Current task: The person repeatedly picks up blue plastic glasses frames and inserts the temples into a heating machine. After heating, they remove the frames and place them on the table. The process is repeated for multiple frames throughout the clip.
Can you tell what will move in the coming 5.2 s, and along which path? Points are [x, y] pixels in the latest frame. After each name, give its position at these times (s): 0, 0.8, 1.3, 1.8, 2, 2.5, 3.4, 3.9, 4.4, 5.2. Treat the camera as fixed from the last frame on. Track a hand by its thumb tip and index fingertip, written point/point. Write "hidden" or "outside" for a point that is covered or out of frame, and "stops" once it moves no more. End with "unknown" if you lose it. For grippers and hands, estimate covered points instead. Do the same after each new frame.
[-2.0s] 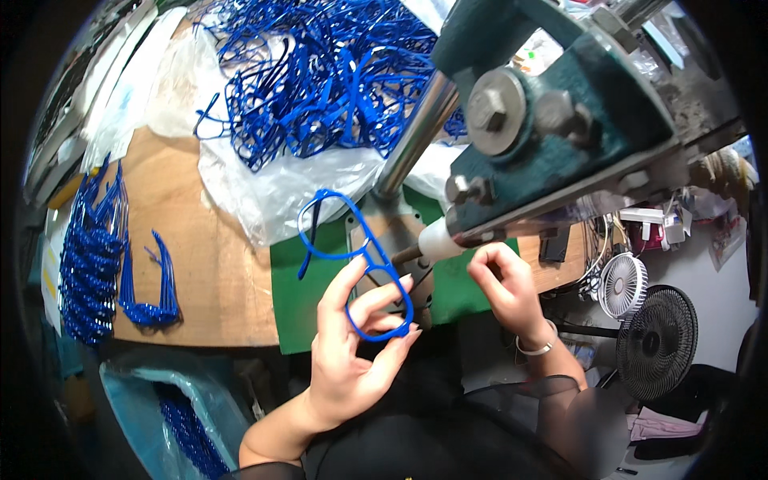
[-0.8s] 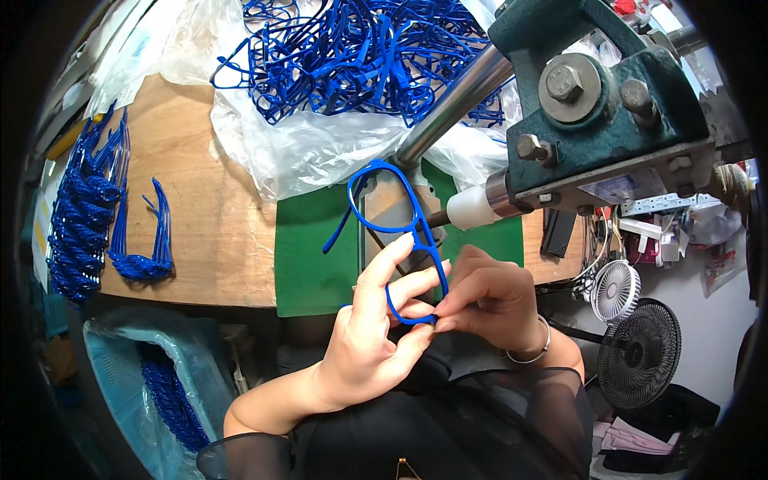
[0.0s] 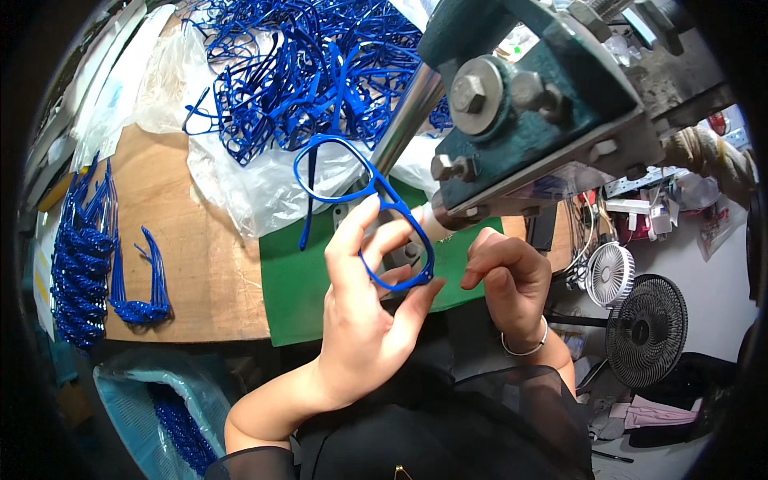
blue plastic glasses frame: [376, 196] [410, 162] [348, 232] [351, 281] [370, 342] [394, 332] [401, 346] [410, 359] [411, 363] [425, 275]
cloth-wrapped press lever: [718, 161] [654, 249] [699, 135] [699, 135] [699, 135] [699, 135] hidden hidden hidden [718, 164]
left hand: [433, 289]/[374, 206] [463, 236]/[430, 185] [415, 316]/[345, 230] [401, 341]/[332, 256] [346, 321]/[364, 324] [409, 342]/[403, 295] [413, 372]/[411, 327] [421, 380]/[421, 334] [421, 384]/[422, 340] [447, 256]/[429, 217]
right hand: [483, 290]/[470, 271] [648, 461]/[663, 397] [452, 261]/[456, 234] [449, 251]/[452, 249] [448, 250]/[450, 248] [443, 255]/[448, 252] [414, 332]/[418, 324] [417, 337]/[419, 324] [417, 340]/[419, 327] [709, 235]/[706, 209]

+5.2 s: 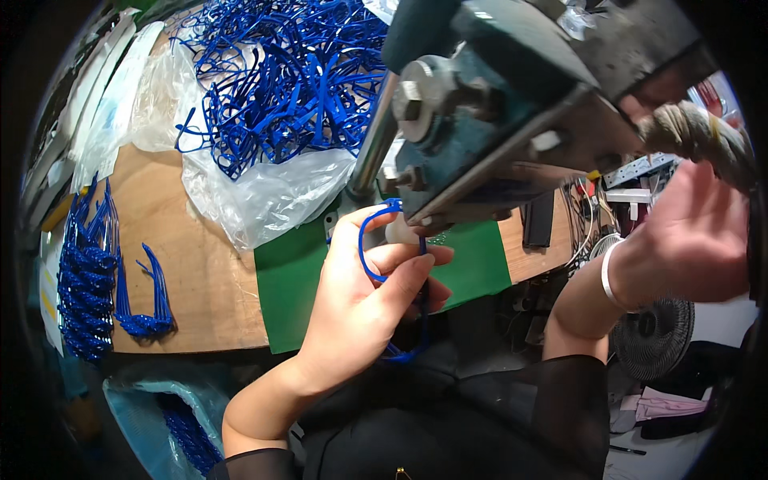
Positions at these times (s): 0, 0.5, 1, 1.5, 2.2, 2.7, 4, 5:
blue plastic glasses frame: [406, 278] [420, 290] [295, 267] [237, 310] stops
blue plastic glasses frame: hidden hidden hidden hidden [263, 243] [344, 266] [366, 270] [379, 241]
cloth-wrapped press lever: [708, 138] [654, 231] [708, 145] stops
left hand: [421, 259]/[403, 221] [435, 257]/[396, 214] [316, 289]/[309, 251] [217, 162]/[216, 156] [270, 299]/[246, 252] [387, 339]/[333, 266] [393, 349]/[347, 272] [412, 327]/[360, 241]
right hand: [704, 218]/[698, 190] [646, 452]/[675, 381] [497, 237]/[498, 215] [445, 258]/[441, 251] [454, 262]/[457, 243] [434, 261]/[439, 258] [396, 343]/[398, 332] [410, 320]/[417, 306]

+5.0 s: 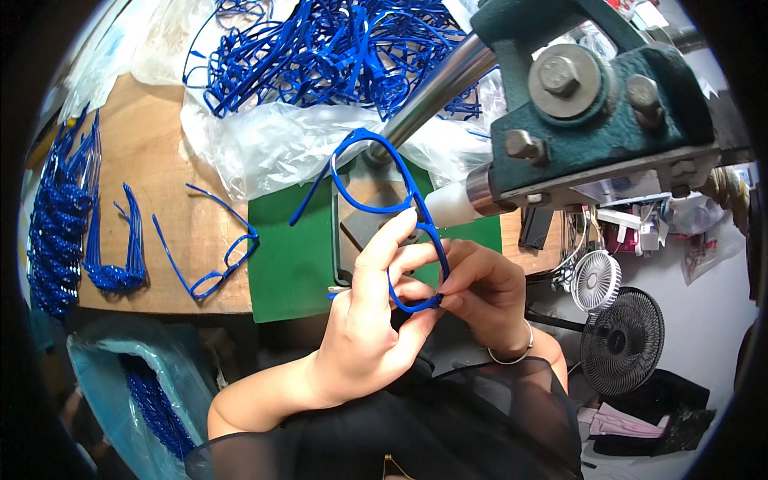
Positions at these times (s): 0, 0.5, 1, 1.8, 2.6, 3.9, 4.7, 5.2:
blue plastic glasses frame: [414, 214] [410, 219] [426, 142] [398, 168] [385, 315] [402, 329] [414, 333] [448, 263]
left hand: [430, 312]/[401, 209] [429, 317]/[394, 213] [471, 231]/[422, 144] [439, 267]/[401, 167] [347, 277]/[376, 287] [414, 352]/[416, 304] [433, 334]/[425, 278] [471, 241]/[445, 194]

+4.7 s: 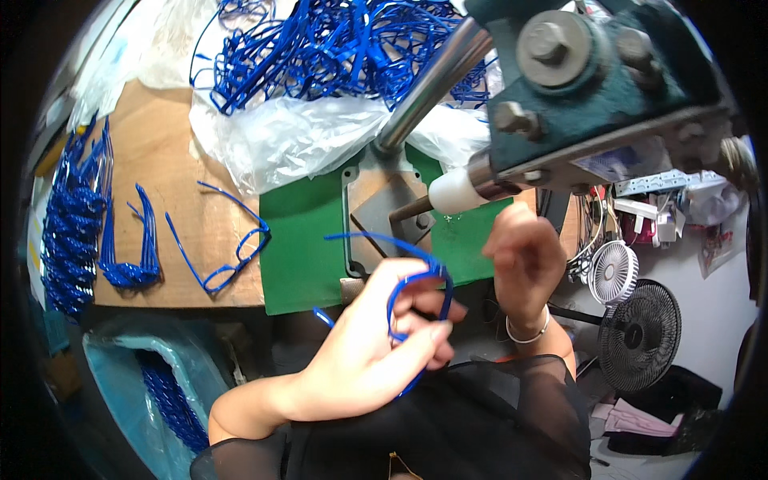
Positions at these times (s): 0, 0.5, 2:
blue plastic glasses frame: [422, 322] [457, 249] [259, 240]
cloth-wrapped press lever: hidden [741, 179] [708, 164]
left hand: [442, 323]/[436, 266] [481, 227]/[454, 181] [238, 166]/[236, 145]

